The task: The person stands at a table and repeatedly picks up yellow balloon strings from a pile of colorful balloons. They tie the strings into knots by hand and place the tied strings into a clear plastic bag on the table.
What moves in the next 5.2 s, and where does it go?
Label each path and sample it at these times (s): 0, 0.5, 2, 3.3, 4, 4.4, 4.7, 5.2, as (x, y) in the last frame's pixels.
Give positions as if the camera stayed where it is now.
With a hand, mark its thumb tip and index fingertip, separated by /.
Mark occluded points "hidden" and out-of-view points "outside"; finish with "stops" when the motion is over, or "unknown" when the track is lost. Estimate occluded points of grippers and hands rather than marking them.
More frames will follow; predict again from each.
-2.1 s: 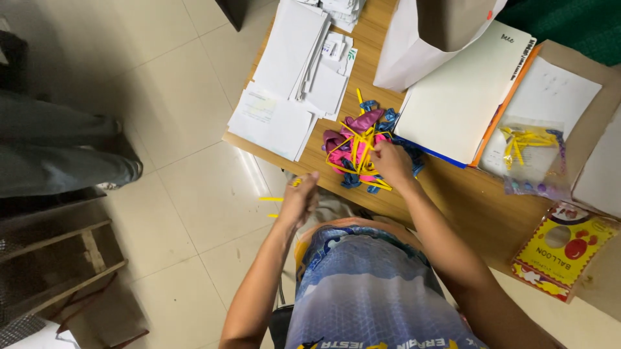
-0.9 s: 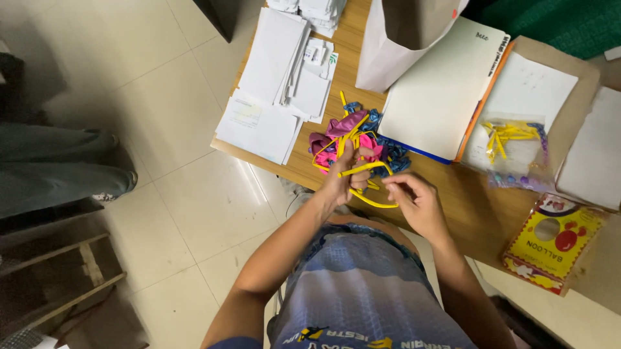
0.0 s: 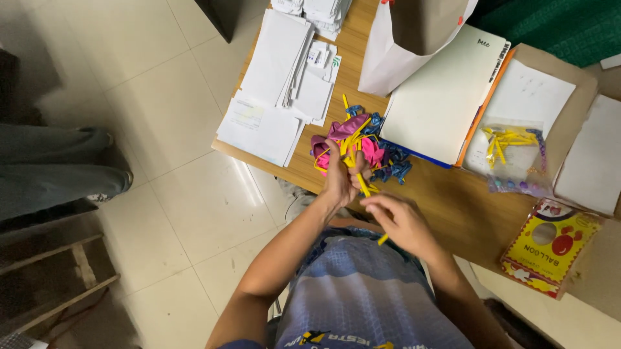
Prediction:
bunch of long yellow balloons: (365, 188) (366, 179) (391, 186) (398, 208) (373, 206) (374, 209) (376, 216) (381, 225)
left hand: (325, 141)/(357, 173) (321, 134)/(348, 166) (397, 201)/(393, 190) (378, 220)/(376, 236) (371, 217)/(375, 223) (371, 220)/(376, 227) (367, 223)/(377, 228) (364, 230)/(375, 230)
right hand: (371, 207)/(366, 201) (381, 210)/(375, 199) (404, 178)/(405, 169) (422, 203)/(423, 196) (379, 222)/(380, 197) (379, 214)/(386, 193) (382, 218)/(388, 193) (391, 225)/(389, 220)

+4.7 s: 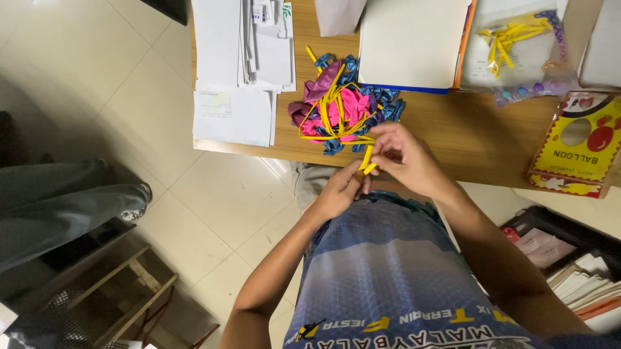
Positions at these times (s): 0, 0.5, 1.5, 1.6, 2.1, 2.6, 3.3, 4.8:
bunch of long yellow balloons: (368, 162) (375, 170) (344, 148) (313, 151) (276, 142) (291, 119) (306, 117) (319, 126)
left hand: (361, 172)/(373, 173) (360, 180)/(371, 176) (349, 160)/(354, 170) (324, 155)/(332, 166) (281, 141)/(289, 145) (304, 129)/(315, 127) (317, 129)/(327, 122) (292, 180)/(294, 195)
right hand: (373, 162)/(373, 134) (385, 168)/(381, 163) (369, 112)/(366, 105) (369, 108)/(367, 97) (371, 104)/(371, 99) (349, 113)/(348, 110) (313, 105)/(309, 93) (339, 79)/(339, 86)

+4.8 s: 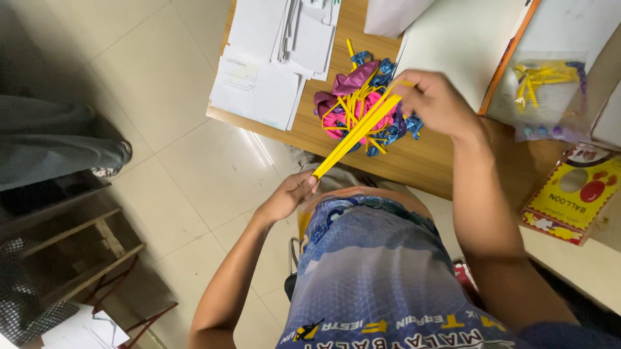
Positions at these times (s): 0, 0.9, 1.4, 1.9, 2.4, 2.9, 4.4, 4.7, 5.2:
bunch of long yellow balloons: (359, 131) (352, 143) (347, 148) (361, 145) (355, 141) (377, 156) (380, 192) (381, 233) (486, 265)
left hand: (316, 178)/(314, 193) (342, 162)/(344, 175) (343, 160)/(350, 171) (342, 160)/(347, 171) (347, 144)/(353, 120) (373, 168)/(382, 157) (369, 201)/(368, 210) (379, 219)/(375, 232) (476, 268)/(479, 264)
right hand: (394, 90)/(391, 97) (369, 117)/(361, 118) (357, 138)/(350, 136) (384, 134)/(377, 127) (381, 158)/(376, 150) (385, 153)/(382, 146) (417, 207)/(417, 201) (364, 233)/(367, 221) (485, 270)/(495, 249)

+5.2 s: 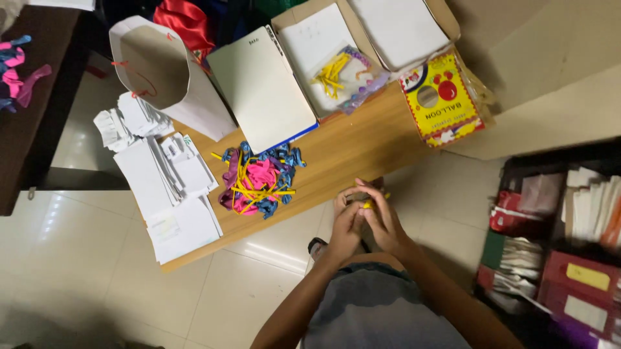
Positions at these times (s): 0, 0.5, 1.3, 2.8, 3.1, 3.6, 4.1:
bunch of long yellow balloons: (368, 204) (394, 135) (382, 112) (386, 94) (412, 98) (411, 86) hidden
left hand: (367, 211)/(369, 206) (389, 147)/(392, 139) (367, 110)/(373, 114) (375, 110)/(369, 100) (388, 90)/(395, 94) (402, 103)/(400, 96) (414, 91)/(408, 88)
right hand: (365, 208)/(359, 188) (388, 142)/(376, 127) (388, 118)/(383, 124) (394, 92)/(398, 101) (400, 92)/(404, 101) (426, 72)/(429, 87) (414, 106)/(415, 114)

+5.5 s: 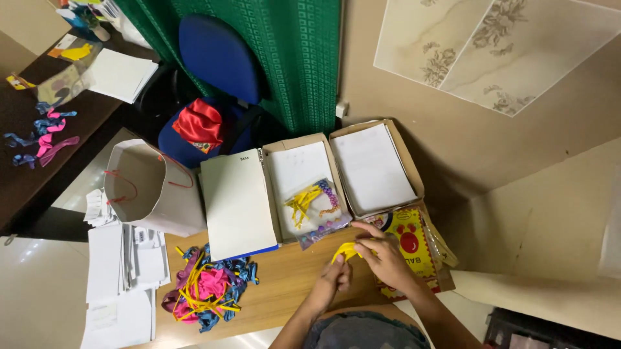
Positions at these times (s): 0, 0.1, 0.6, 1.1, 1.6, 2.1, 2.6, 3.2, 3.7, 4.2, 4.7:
bunch of long yellow balloons: (347, 250) (333, 241) (357, 253) (379, 264) (346, 254) hidden hidden hidden hidden hidden hidden
clear plastic bag with yellow balloons: (316, 211) (316, 211) (316, 211) (316, 211) (324, 204) (341, 219) (339, 201) (324, 199) stops
left hand: (341, 257)/(344, 276) (332, 250)/(337, 270) (356, 290)/(354, 282) (335, 251)/(333, 247) (314, 228)/(321, 206) (341, 250)/(340, 218) (325, 218)/(318, 193) (339, 301)/(335, 283) (296, 308)/(294, 298) (221, 344)/(217, 336) outside
right hand: (357, 248)/(355, 243) (356, 248)/(354, 238) (348, 267)/(343, 268) (382, 256)/(386, 269) (352, 242)/(363, 260) (349, 222)/(347, 219) (352, 231)/(345, 223) (352, 290)/(348, 284) (293, 281)/(290, 272) (246, 333)/(252, 323) (232, 305)/(239, 299)

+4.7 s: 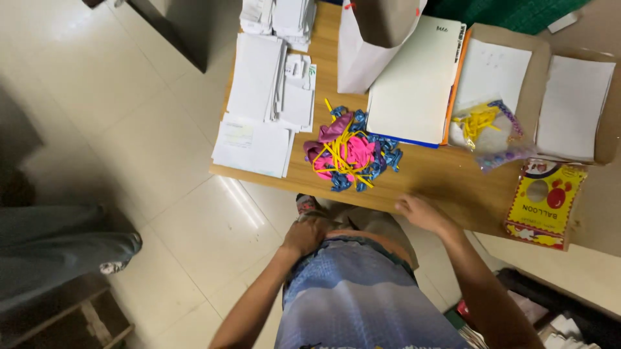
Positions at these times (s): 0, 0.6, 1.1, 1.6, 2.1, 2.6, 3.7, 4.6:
bunch of long yellow balloons: (341, 155) (341, 155) (341, 155) (362, 139) (356, 170) (340, 151) (289, 137) (351, 136)
single long yellow balloon: hidden hidden hidden hidden hidden (362, 191) (483, 198) (407, 170)
left hand: (325, 230)/(322, 226) (376, 229)/(378, 219) (350, 207)/(351, 206) (346, 199)/(352, 202) (350, 175)/(373, 184) (339, 148)/(343, 145) (276, 128)/(290, 122) (339, 133)/(342, 126)
right hand: (394, 203)/(396, 199) (367, 201)/(364, 194) (366, 191)/(360, 185) (380, 145)/(380, 140) (373, 182)/(368, 178) (372, 201)/(367, 197) (507, 179)/(513, 179) (442, 164)/(441, 160)

